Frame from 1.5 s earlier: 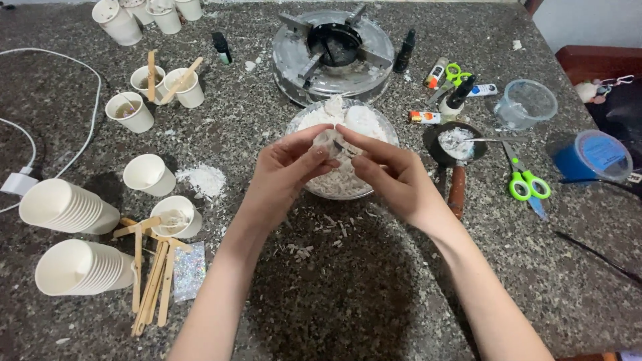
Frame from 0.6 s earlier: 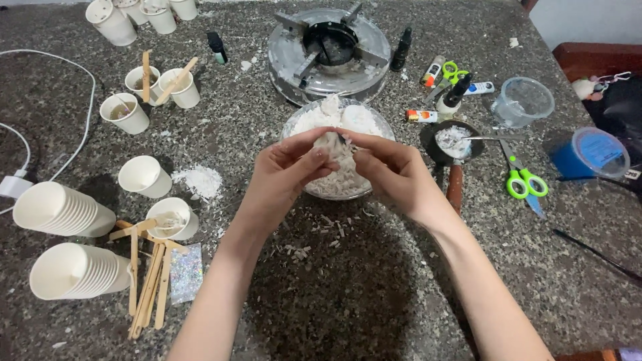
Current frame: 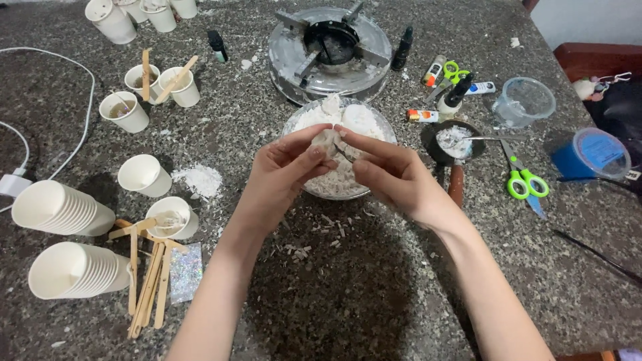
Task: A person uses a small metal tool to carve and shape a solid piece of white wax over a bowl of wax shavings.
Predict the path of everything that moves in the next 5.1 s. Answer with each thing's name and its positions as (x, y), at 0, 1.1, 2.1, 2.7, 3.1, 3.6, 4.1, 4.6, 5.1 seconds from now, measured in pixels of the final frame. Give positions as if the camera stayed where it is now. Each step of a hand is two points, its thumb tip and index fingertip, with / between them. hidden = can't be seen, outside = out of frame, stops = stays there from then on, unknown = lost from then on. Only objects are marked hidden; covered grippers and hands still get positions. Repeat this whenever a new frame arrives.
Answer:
small metal carving tool: (345, 154) (349, 146) (348, 155) (345, 158) (345, 152) (352, 144) (342, 159) (342, 153) (343, 164)
left hand: (322, 148)/(326, 122) (324, 154)/(328, 127) (326, 153)/(330, 127) (324, 151)/(326, 122) (325, 154)/(326, 127) (335, 162)/(328, 124) (331, 162)/(321, 126) (335, 167)/(323, 134) (337, 164)/(325, 131)
right hand: (360, 169)/(341, 137) (360, 162)/(339, 134) (361, 168)/(340, 140) (358, 168)/(337, 137) (355, 164)/(340, 141) (361, 150)/(346, 139) (356, 168)/(337, 130) stops

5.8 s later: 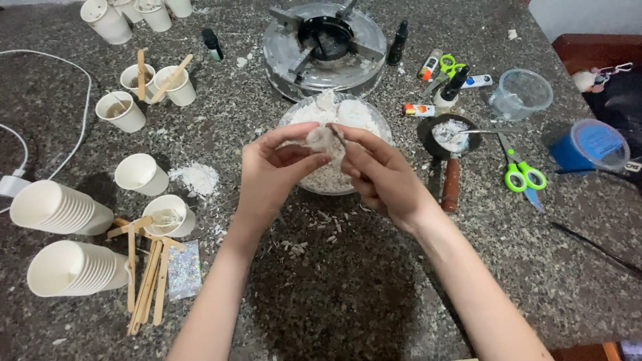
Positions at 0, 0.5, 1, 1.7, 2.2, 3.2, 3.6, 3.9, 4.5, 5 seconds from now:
white wax piece with wick: (320, 139) (313, 127) (314, 128) (321, 136) stops
small metal carving tool: (342, 140) (348, 129) (342, 138) (341, 140) (342, 141) (337, 151) (344, 137) (334, 151) (341, 138) (339, 139)
left hand: (334, 158)/(319, 124) (319, 143)/(310, 107) (326, 149)/(316, 125) (323, 151)/(316, 135) (321, 150)/(317, 124) (323, 146)/(316, 122) (325, 149)/(318, 125) (320, 147)/(314, 124) stops
right hand: (352, 145)/(333, 130) (359, 141)/(338, 126) (349, 149)/(337, 130) (345, 150)/(337, 125) (349, 153)/(338, 131) (348, 159)/(334, 121) (354, 151)/(339, 124) (344, 159)/(332, 120) (348, 153)/(341, 125) (352, 153)/(335, 125)

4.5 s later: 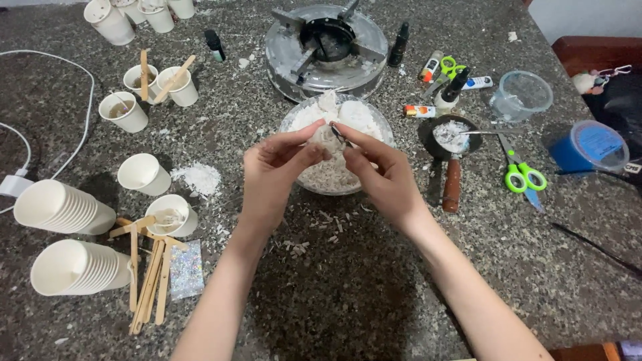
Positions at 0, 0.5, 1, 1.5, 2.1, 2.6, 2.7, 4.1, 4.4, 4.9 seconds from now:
white wax piece with wick: (324, 138) (321, 135) (318, 131) (312, 129) (308, 123) (309, 123) (317, 129) (315, 133) stops
small metal carving tool: (342, 139) (340, 141) (348, 140) (334, 130) (339, 121) (328, 134) (331, 131) (332, 133) stops
left hand: (323, 147)/(319, 127) (321, 147)/(316, 125) (322, 151)/(315, 123) (321, 144)/(309, 119) (294, 128)/(302, 100) (318, 143)/(311, 115) (326, 146)/(317, 122) (322, 152)/(313, 130) stops
right hand: (349, 154)/(341, 126) (353, 154)/(336, 126) (359, 148)/(339, 126) (347, 131)/(334, 147) (348, 127)/(335, 115) (331, 145)/(326, 108) (335, 144)/(328, 113) (338, 148)/(328, 122) (339, 146)/(327, 120) (337, 151)/(327, 123)

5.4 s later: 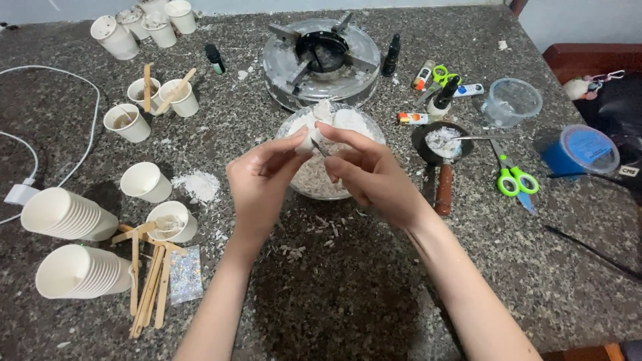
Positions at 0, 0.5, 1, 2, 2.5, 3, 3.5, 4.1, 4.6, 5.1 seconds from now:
white wax piece with wick: (307, 141) (314, 144) (310, 144) (311, 144) (291, 135) (304, 136) (308, 142) (313, 147) (314, 145) (310, 142)
small metal carving tool: (321, 149) (330, 140) (327, 145) (328, 144) (350, 145) (332, 145) (326, 155) (332, 146) (332, 147) (325, 157)
left hand: (313, 155)/(307, 138) (319, 156)/(314, 141) (308, 158)/(312, 152) (311, 156)/(314, 150) (292, 143)/(289, 129) (311, 152)/(298, 119) (309, 156)/(315, 131) (314, 161)/(320, 133) (314, 159)/(322, 138) (309, 158)/(317, 134)
right hand: (330, 162)/(318, 130) (337, 153)/(326, 132) (335, 157)/(321, 134) (337, 157)/(322, 134) (354, 146)/(337, 135) (335, 157)/(328, 136) (335, 165)/(328, 132) (339, 160)/(331, 138) (340, 163)/(330, 138) (337, 173)/(327, 135)

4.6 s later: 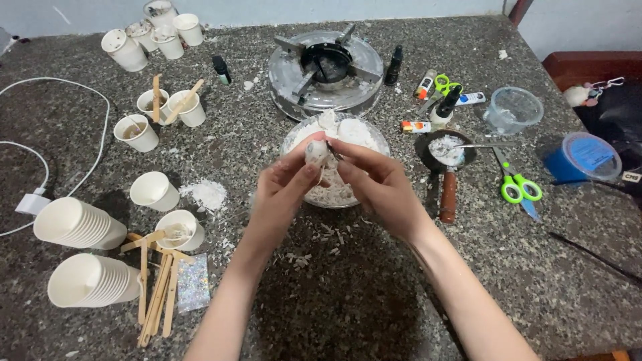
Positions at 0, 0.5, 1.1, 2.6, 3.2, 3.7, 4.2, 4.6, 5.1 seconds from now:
white wax piece with wick: (317, 152) (313, 149) (318, 153) (323, 157) (315, 151) (312, 150) (316, 152) (305, 147) (297, 155)
small metal carving tool: (335, 153) (328, 164) (336, 153) (338, 155) (330, 166) (326, 172) (332, 163) (351, 145) (384, 151)
left hand: (318, 166)/(325, 145) (313, 165)/(320, 142) (319, 167)/(322, 139) (325, 172)/(330, 142) (316, 168)/(323, 144) (314, 164)/(319, 133) (315, 168)/(319, 137) (315, 161)/(311, 125) (303, 171)/(297, 142)
right hand: (343, 169)/(333, 145) (340, 179)/(330, 142) (343, 166)/(333, 143) (340, 166)/(331, 150) (342, 177)/(325, 146) (337, 176)/(321, 151) (340, 171)/(325, 150) (360, 153)/(343, 132) (380, 140)/(368, 126)

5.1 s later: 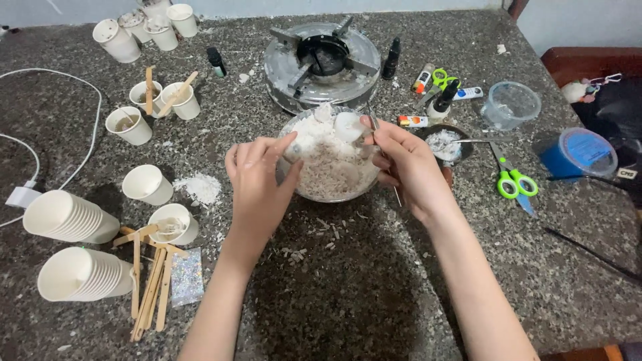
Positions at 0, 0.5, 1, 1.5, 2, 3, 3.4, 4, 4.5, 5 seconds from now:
small metal carving tool: (381, 145) (396, 129) (399, 129) (340, 143) (328, 149) (325, 152) (329, 150) (336, 150) (348, 143) (325, 151)
left hand: (299, 166)/(293, 136) (339, 156)/(342, 150) (370, 141)/(357, 140) (329, 138)/(323, 126) (327, 147)/(320, 143) (322, 148)/(315, 145) (322, 146)/(314, 144) (325, 148)/(316, 144) (318, 145)/(305, 139) (327, 150)/(321, 144)
right hand: (377, 134)/(365, 120) (396, 132)/(388, 122) (395, 130)/(384, 120) (351, 151)/(339, 123) (342, 159)/(331, 125) (336, 163)/(326, 129) (339, 161)/(327, 131) (343, 157)/(327, 133) (358, 148)/(337, 126) (336, 163)/(324, 152)

